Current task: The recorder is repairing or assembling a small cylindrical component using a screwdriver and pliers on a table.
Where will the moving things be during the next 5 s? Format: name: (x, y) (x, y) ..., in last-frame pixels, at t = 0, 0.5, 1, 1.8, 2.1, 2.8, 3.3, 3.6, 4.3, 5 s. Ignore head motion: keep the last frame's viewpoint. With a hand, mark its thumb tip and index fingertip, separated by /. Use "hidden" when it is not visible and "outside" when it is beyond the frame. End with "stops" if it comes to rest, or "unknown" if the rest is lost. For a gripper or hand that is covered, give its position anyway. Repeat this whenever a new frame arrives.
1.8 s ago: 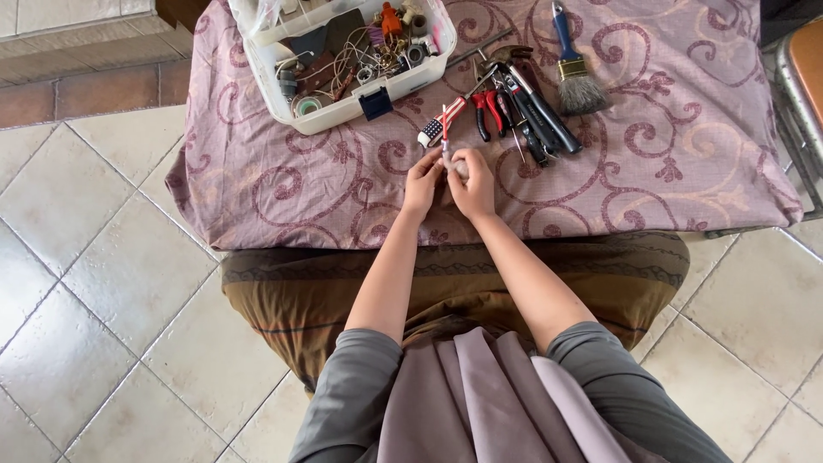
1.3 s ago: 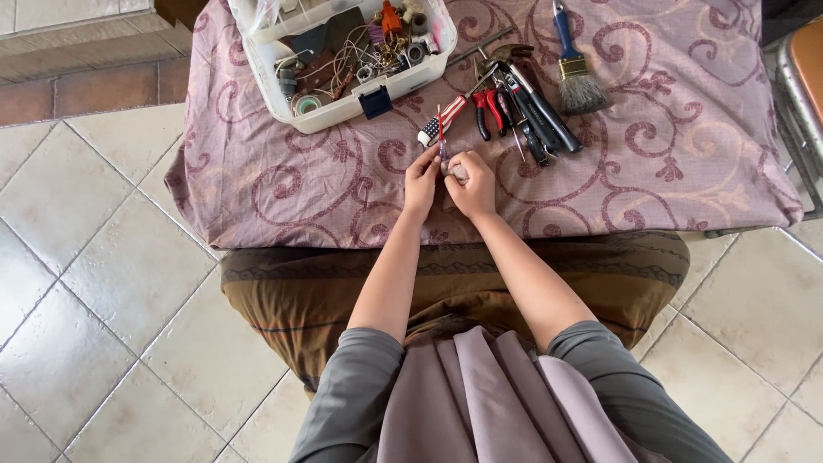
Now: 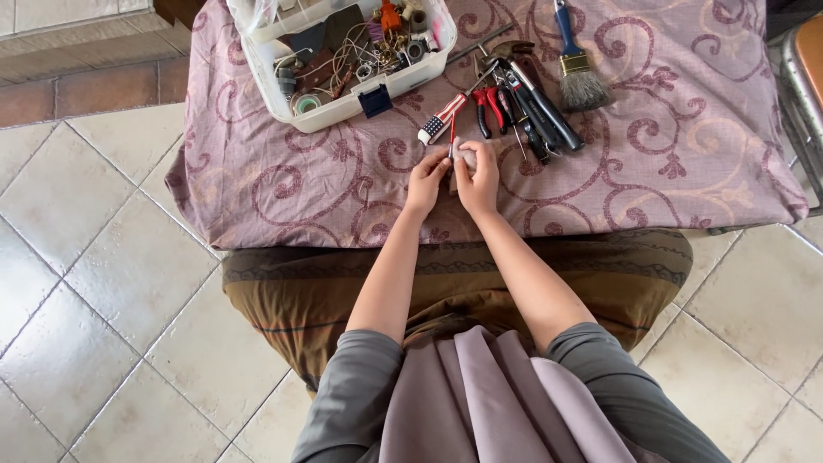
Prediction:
small grayish-white wad of cloth: (467, 158) (463, 163) (461, 166) (478, 149) (450, 158) (450, 160) (470, 153) (460, 157) (480, 149) (467, 156)
left hand: (446, 158)/(450, 147) (440, 154)/(444, 143) (441, 158)/(446, 148) (447, 168)/(449, 152) (433, 167)/(435, 146) (436, 165)/(438, 148) (435, 168)/(436, 148) (444, 167)/(440, 149) (438, 166)/(436, 152) (435, 172)/(436, 150)
right hand: (455, 156)/(460, 149) (452, 162)/(456, 154) (453, 165)/(457, 157) (472, 148)/(474, 136) (453, 160)/(449, 145) (450, 168)/(447, 150) (465, 158)/(465, 140) (464, 161)/(462, 146) (473, 156)/(479, 133) (461, 161)/(464, 143)

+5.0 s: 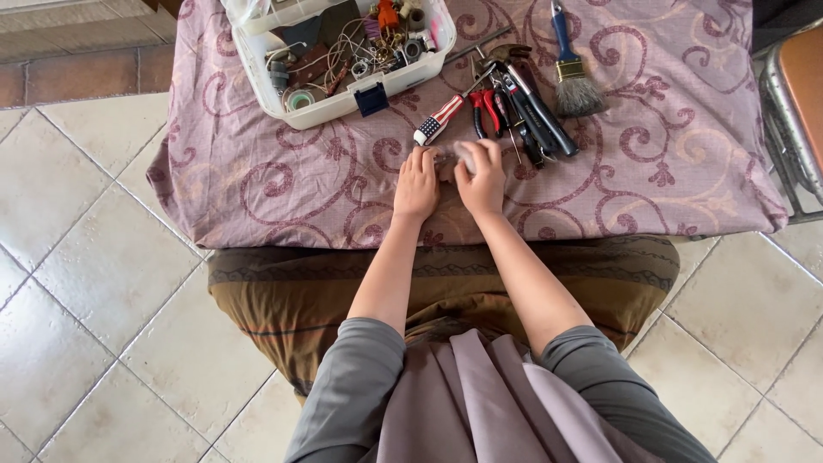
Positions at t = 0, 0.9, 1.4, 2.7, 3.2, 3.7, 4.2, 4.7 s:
small red tester screwdriver: (442, 156) (444, 156) (443, 154) (446, 154) (453, 154) (458, 125) (455, 143) (453, 143)
small grayish-white wad of cloth: (464, 156) (466, 153) (475, 147) (470, 151) (483, 143) (464, 159) (470, 154) (461, 161)
left hand: (431, 171)/(433, 149) (431, 169)/(431, 149) (427, 167)/(429, 145) (434, 163)/(432, 151) (440, 164)/(436, 159) (453, 148)/(457, 140) (454, 164)/(458, 156) (446, 162)/(448, 148)
right hand: (458, 160)/(461, 143) (462, 158)/(463, 140) (467, 155)/(471, 136) (465, 155)/(468, 139) (476, 147)/(485, 128) (458, 159)/(464, 149) (465, 147)/(472, 138) (454, 160)/(461, 150)

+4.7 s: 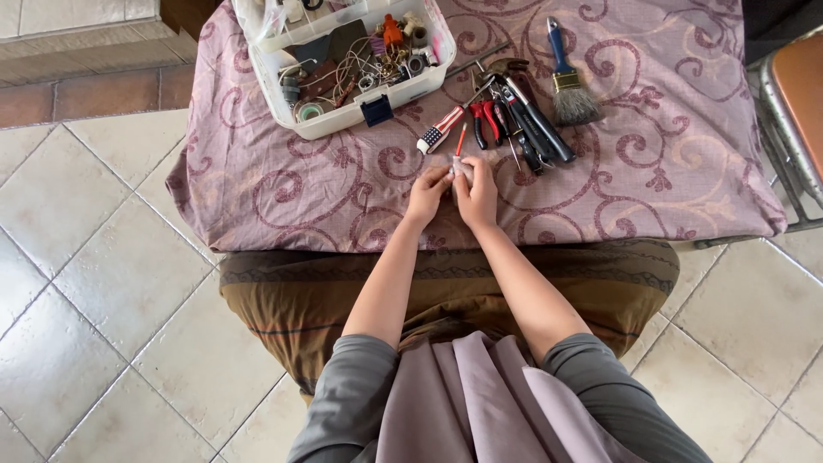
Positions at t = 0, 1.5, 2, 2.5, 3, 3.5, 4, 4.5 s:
small red tester screwdriver: (457, 154) (452, 156) (463, 179) (457, 157) (439, 154) (435, 155) (466, 175) (454, 157)
small grayish-white wad of cloth: (464, 171) (466, 173) (478, 167) (467, 177) (455, 184) (450, 184) (483, 165) (461, 179)
left hand: (451, 173)/(453, 160) (451, 178)/(454, 166) (456, 182)/(459, 176) (448, 174)/(453, 165) (437, 168)/(441, 159) (436, 168)/(441, 157) (456, 186)/(463, 175) (445, 173)/(450, 164)
right hand: (458, 170)/(464, 160) (459, 167)/(464, 159) (468, 166)/(475, 155) (459, 175)/(461, 163) (449, 182)/(451, 170) (446, 183)/(446, 168) (479, 161)/(487, 148) (454, 179)/(458, 164)

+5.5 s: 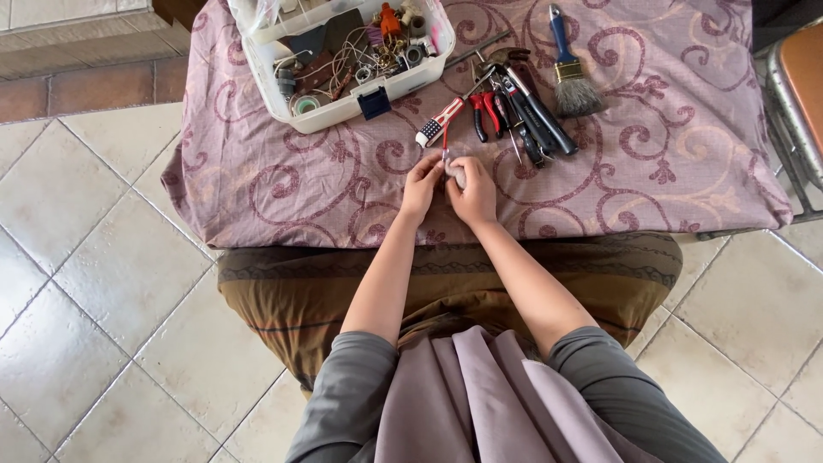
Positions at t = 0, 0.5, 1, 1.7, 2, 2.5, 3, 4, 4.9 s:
small red tester screwdriver: (445, 150) (450, 150) (445, 152) (447, 150) (444, 149) (455, 151) (463, 157) (443, 159) (437, 162)
small grayish-white wad of cloth: (457, 175) (459, 176) (457, 176) (454, 176) (459, 174) (467, 167) (473, 165) (471, 154) (453, 168)
left hand: (438, 160)/(443, 149) (442, 164)/(445, 153) (441, 166)/(447, 160) (439, 163)/(445, 152) (445, 165)/(448, 154) (451, 173)/(455, 162) (455, 175)/(457, 164) (427, 182)/(436, 153) (431, 175)/(430, 154)
right hand: (450, 177)/(455, 165) (452, 177)/(458, 164) (451, 173)/(456, 162) (448, 178)/(451, 165) (455, 171)/(457, 159) (460, 168)/(465, 155) (466, 164)/(472, 151) (465, 149)/(470, 139) (451, 169)/(454, 152)

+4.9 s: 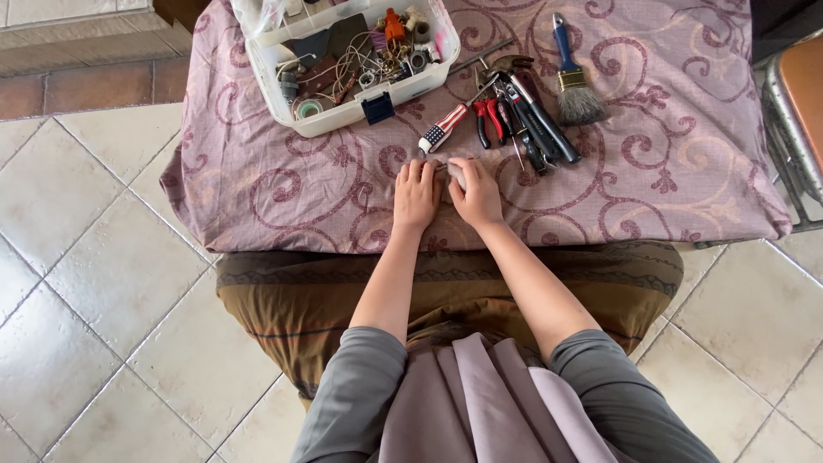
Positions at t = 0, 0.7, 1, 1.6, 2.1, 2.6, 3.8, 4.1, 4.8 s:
small red tester screwdriver: (440, 167) (443, 169) (445, 163) (446, 163) (448, 162) (440, 164) (464, 151) (443, 151) (435, 146)
small grayish-white wad of cloth: (457, 174) (466, 168) (469, 163) (474, 159) (488, 156) (457, 170) (473, 165) (459, 173) (448, 182)
left hand: (433, 180)/(433, 159) (434, 180)/(435, 159) (437, 175)/(437, 160) (429, 183)/(436, 158) (427, 179)/(436, 159) (433, 177)/(434, 155) (452, 164)/(458, 158) (442, 163)/(445, 152) (435, 162)/(438, 149)
right hand: (454, 175)/(457, 157) (462, 170)/(468, 154) (463, 163)/(467, 152) (466, 160)/(469, 145) (475, 156)/(485, 143) (454, 165)/(459, 154) (466, 159)/(469, 155) (453, 173)/(458, 160) (442, 186)/(447, 167)

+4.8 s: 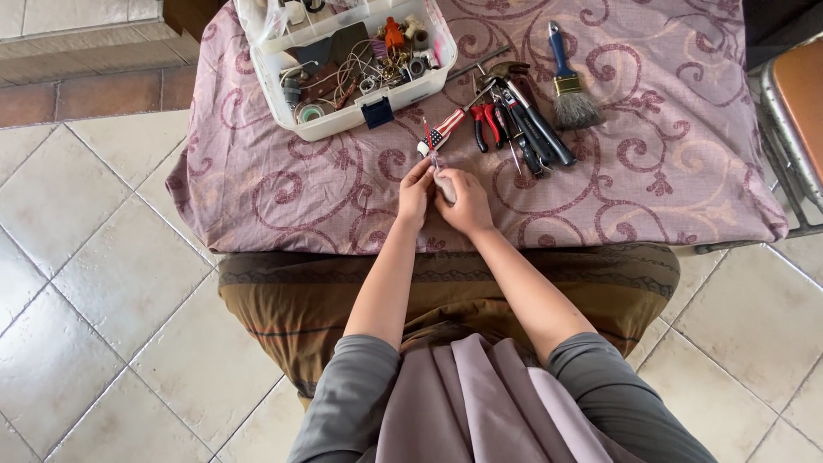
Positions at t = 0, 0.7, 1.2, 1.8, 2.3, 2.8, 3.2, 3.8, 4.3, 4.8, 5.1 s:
small red tester screwdriver: (432, 152) (438, 155) (431, 154) (436, 155) (438, 155) (442, 155) (452, 155) (453, 156) (456, 155) (445, 157) (446, 159)
small grayish-white wad of cloth: (445, 186) (454, 181) (446, 183) (449, 183) (452, 182) (455, 181) (460, 172) (464, 172) (463, 174) (456, 181) (458, 180)
left hand: (432, 168)/(435, 155) (437, 168)/(440, 158) (432, 169)/(436, 160) (434, 169)/(436, 159) (439, 172)/(438, 157) (442, 173)/(445, 161) (449, 179)/(450, 163) (448, 179)/(451, 167) (448, 179)/(450, 163) (442, 174)/(443, 160) (446, 179)/(448, 168)
right hand: (439, 191)/(444, 172) (447, 185)/(452, 163) (442, 180)/(441, 172) (446, 188)/(449, 170) (445, 187)/(451, 166) (449, 183)/(453, 167) (453, 175)/(458, 155) (454, 173)/(460, 157) (454, 174)/(460, 161) (451, 183)/(455, 169) (452, 181)/(458, 169)

